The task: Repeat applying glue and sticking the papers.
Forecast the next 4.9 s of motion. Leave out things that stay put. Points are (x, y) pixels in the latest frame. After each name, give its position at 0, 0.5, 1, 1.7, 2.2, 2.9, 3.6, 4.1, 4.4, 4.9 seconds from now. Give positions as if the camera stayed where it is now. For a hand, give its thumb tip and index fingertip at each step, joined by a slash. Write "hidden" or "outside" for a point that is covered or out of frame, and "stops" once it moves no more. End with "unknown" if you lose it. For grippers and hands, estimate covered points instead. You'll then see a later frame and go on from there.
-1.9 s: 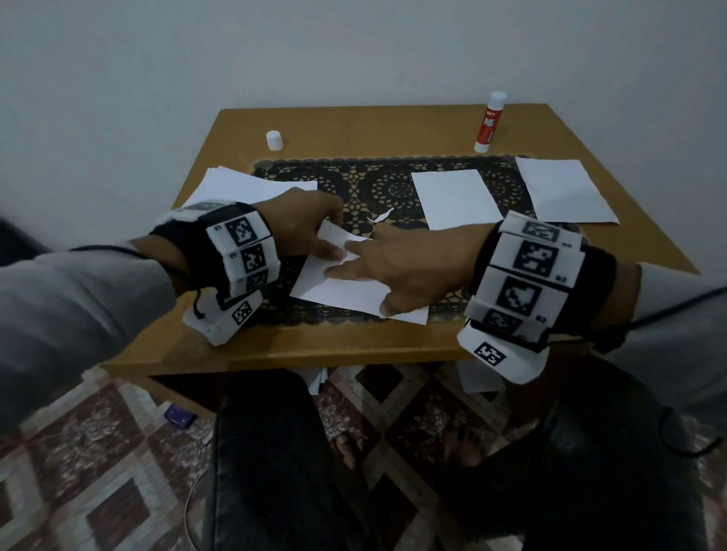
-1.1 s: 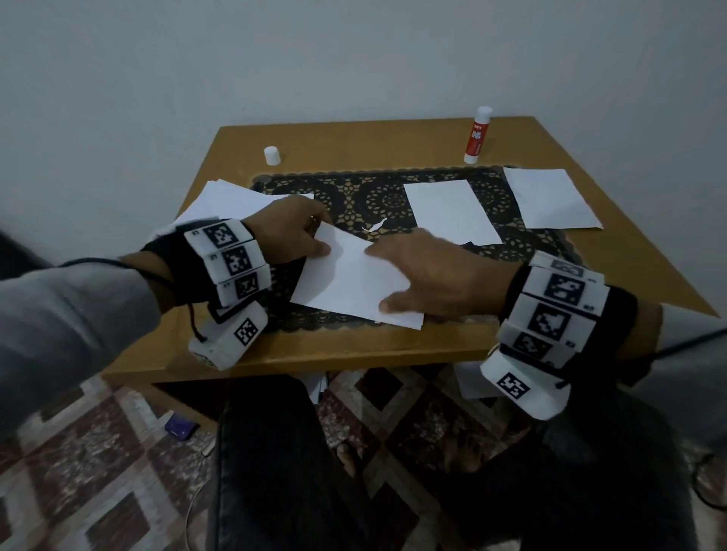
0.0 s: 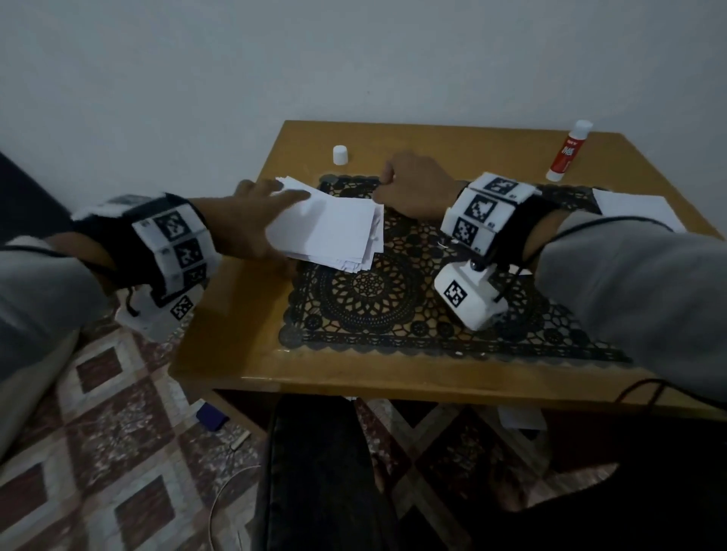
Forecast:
white paper sheet: (326, 225) (349, 220) (351, 219) (355, 228) (361, 229) (338, 217) hidden hidden hidden hidden
white paper sheet with torn edge: (543, 235) (543, 235) (543, 235) (543, 235) (543, 235) (543, 235) (543, 235) (541, 238) (536, 222) (459, 264)
stack of white papers: (328, 234) (347, 230) (351, 230) (357, 236) (364, 234) (349, 219) (339, 209) stops
left hand: (296, 267)/(302, 191) (349, 254)/(349, 198) (349, 254)/(353, 187) (342, 262)/(359, 199) (345, 258)/(365, 198) (316, 257)/(323, 222) (432, 222)/(436, 199) (520, 230)/(486, 202) (504, 206)/(501, 180) (465, 229)/(473, 215)
right hand: (379, 194)/(391, 200) (376, 199)/(370, 192) (375, 202)/(364, 192) (374, 202)/(365, 195) (375, 205)/(367, 200) (542, 174)/(531, 164) (602, 167)/(605, 159) (598, 183)/(598, 180) (600, 182)/(608, 175) (585, 176)/(610, 159)

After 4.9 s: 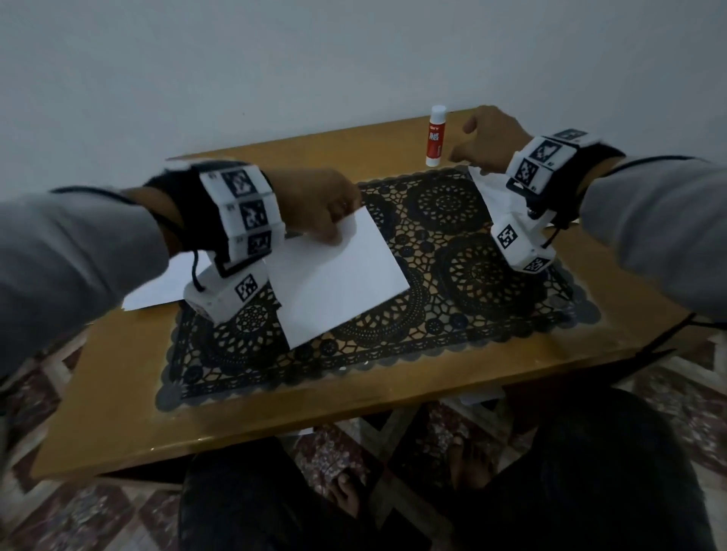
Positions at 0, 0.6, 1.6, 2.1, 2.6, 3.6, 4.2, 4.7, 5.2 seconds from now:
white paper sheet with torn edge: (335, 276) (369, 279) (336, 284) (357, 290) (358, 292) (341, 291) (363, 272) (361, 274) (350, 271)
red and white glue stick: (435, 136) (420, 130) (340, 228) (365, 203) (358, 232) (432, 246) (417, 235) (375, 216) (396, 299)
left hand: (337, 239)/(343, 223) (359, 319)/(369, 272) (379, 386)/(377, 310) (342, 319)/(363, 271) (343, 316)/(361, 263) (336, 287)/(320, 269) (349, 277)/(344, 244) (350, 290)/(355, 243) (355, 229)/(364, 230)
right hand: (448, 159)/(471, 138) (413, 141)/(421, 143) (328, 236)/(346, 228) (352, 194)/(382, 192) (347, 232)/(367, 229) (408, 232)/(430, 232) (399, 222)/(418, 220) (368, 208)/(385, 208) (380, 286)/(399, 280)

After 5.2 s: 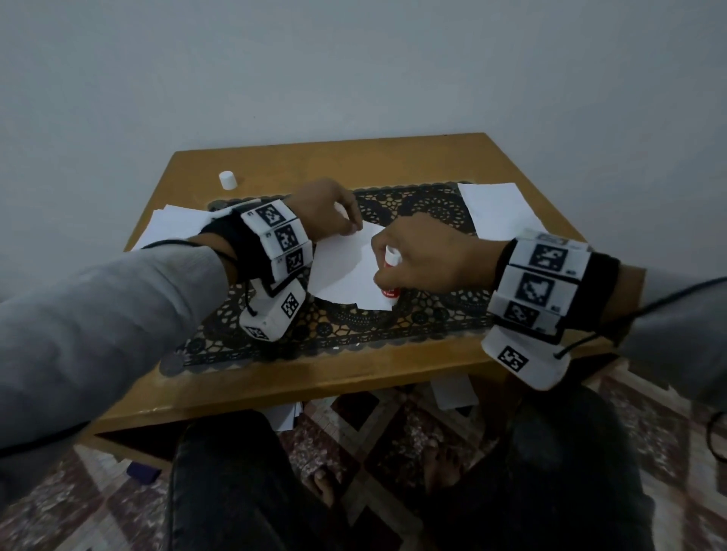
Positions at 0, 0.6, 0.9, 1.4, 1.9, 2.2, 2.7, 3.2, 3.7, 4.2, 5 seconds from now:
white paper sheet with torn edge: (346, 265) (355, 264) (351, 274) (345, 278) (351, 270) (353, 264) (356, 271) (355, 276) (353, 281) (315, 310) (315, 310)
white paper sheet: (500, 210) (500, 210) (500, 210) (500, 210) (500, 210) (500, 210) (495, 209) (498, 211) (441, 187) (336, 255) (341, 260)
red and white glue stick: (392, 276) (431, 195) (391, 223) (386, 288) (424, 147) (410, 148) (417, 154) stops
left hand: (354, 227)/(362, 228) (316, 249)/(323, 228) (326, 274)/(325, 242) (328, 281)/(325, 245) (334, 288)/(328, 253) (334, 288)/(331, 253) (332, 288)/(328, 252) (331, 287)/(325, 253) (331, 282)/(326, 242) (295, 198)/(306, 221) (298, 250)/(283, 268)
right hand: (374, 277)/(391, 273) (408, 192)/(426, 196) (377, 217)/(393, 219) (371, 284)/(387, 284) (426, 169)/(437, 154) (418, 164)/(431, 148) (496, 190)/(528, 185) (522, 228)/(541, 219) (483, 182)/(484, 174) (391, 242)/(399, 239) (396, 254)/(398, 260)

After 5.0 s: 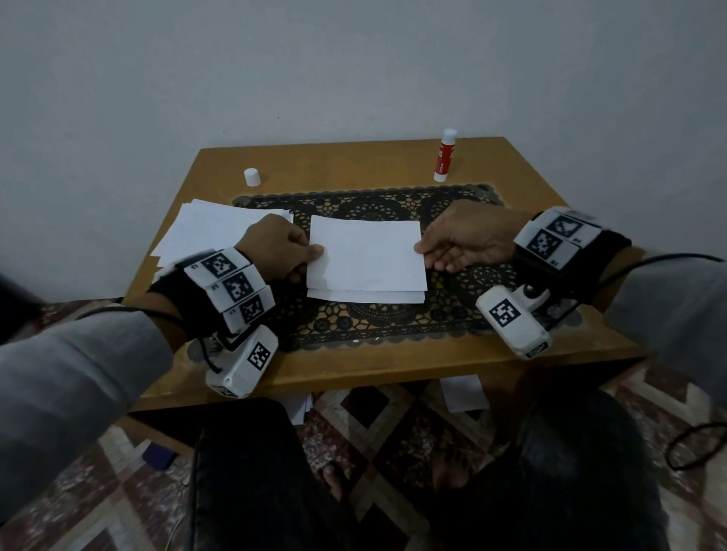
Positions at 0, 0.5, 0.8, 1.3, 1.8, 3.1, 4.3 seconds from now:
white paper sheet: (366, 255) (367, 270) (367, 272) (379, 273) (373, 271) (371, 270) (363, 246)
left hand: (320, 246)/(306, 262) (323, 260)/(306, 270) (324, 266)/(304, 271) (360, 292)/(363, 251) (361, 292)/(360, 250) (347, 270)/(334, 242) (328, 220)/(324, 217)
right hand: (416, 252)/(418, 258) (416, 264)/(423, 271) (414, 266)/(425, 269) (394, 274)/(405, 245) (374, 306)/(395, 261) (390, 273)/(414, 245) (405, 246)/(400, 249)

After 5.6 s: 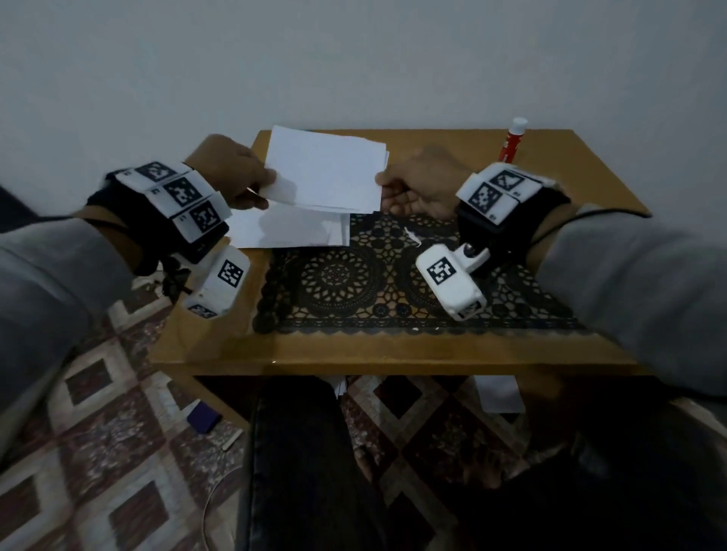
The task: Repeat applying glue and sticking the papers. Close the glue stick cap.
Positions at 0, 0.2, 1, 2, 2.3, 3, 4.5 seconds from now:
white paper sheet: (325, 170) (298, 196) (309, 206) hidden hidden hidden hidden
stack of white papers: (291, 227) (291, 227) (306, 214) (433, 193) (443, 196) (454, 203) (427, 195)
left hand: (273, 173)/(265, 182) (253, 201)/(238, 211) (273, 193)/(248, 183) (392, 189)/(385, 170) (396, 196)/(392, 175) (403, 193)/(416, 142) (376, 202)/(372, 186)
right hand: (377, 182)/(382, 187) (348, 195)/(351, 199) (345, 195)/(357, 201) (464, 193)/(461, 167) (480, 204)/(472, 176) (479, 213)/(475, 182) (451, 207)/(472, 200)

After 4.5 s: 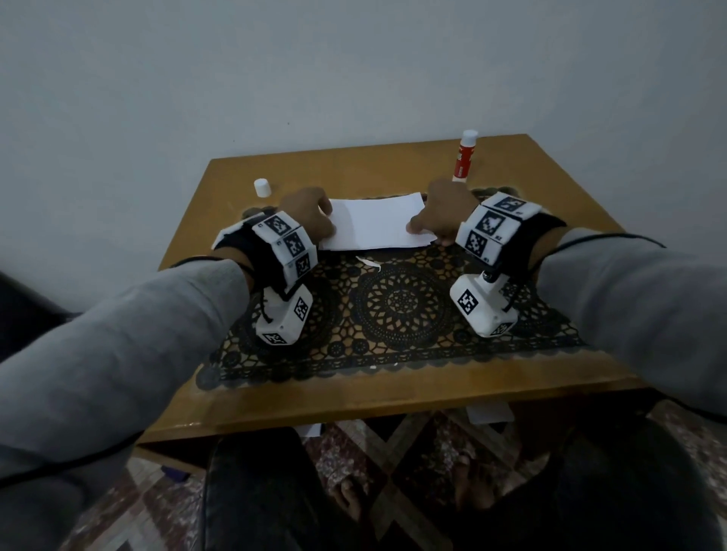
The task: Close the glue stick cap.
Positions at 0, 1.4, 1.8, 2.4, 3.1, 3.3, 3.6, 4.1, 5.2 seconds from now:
stack of white papers: (374, 223) (362, 234) stops
red and white glue stick: (465, 157) (374, 186) (382, 199) (377, 200) (368, 200) (368, 201) (371, 193) (367, 190) (379, 204)
small white glue cap: (262, 187) (262, 187) (262, 187) (262, 187) (262, 187) (262, 187) (262, 187) hidden (341, 193)
left hand: (330, 228)/(326, 212) (378, 184)/(378, 197) (383, 192)/(384, 204) (377, 191)/(381, 203) (366, 190)/(367, 203) (365, 190)/(365, 203) (357, 195)/(351, 196) (269, 190)/(281, 183) (341, 186)/(348, 198)
right hand: (408, 227)/(427, 219) (376, 217)/(380, 217) (380, 246)/(405, 234) (374, 237)/(382, 236) (376, 229)/(382, 235) (371, 240)/(385, 227) (374, 213)/(380, 210) (374, 206)/(379, 205) (386, 217)/(382, 208)

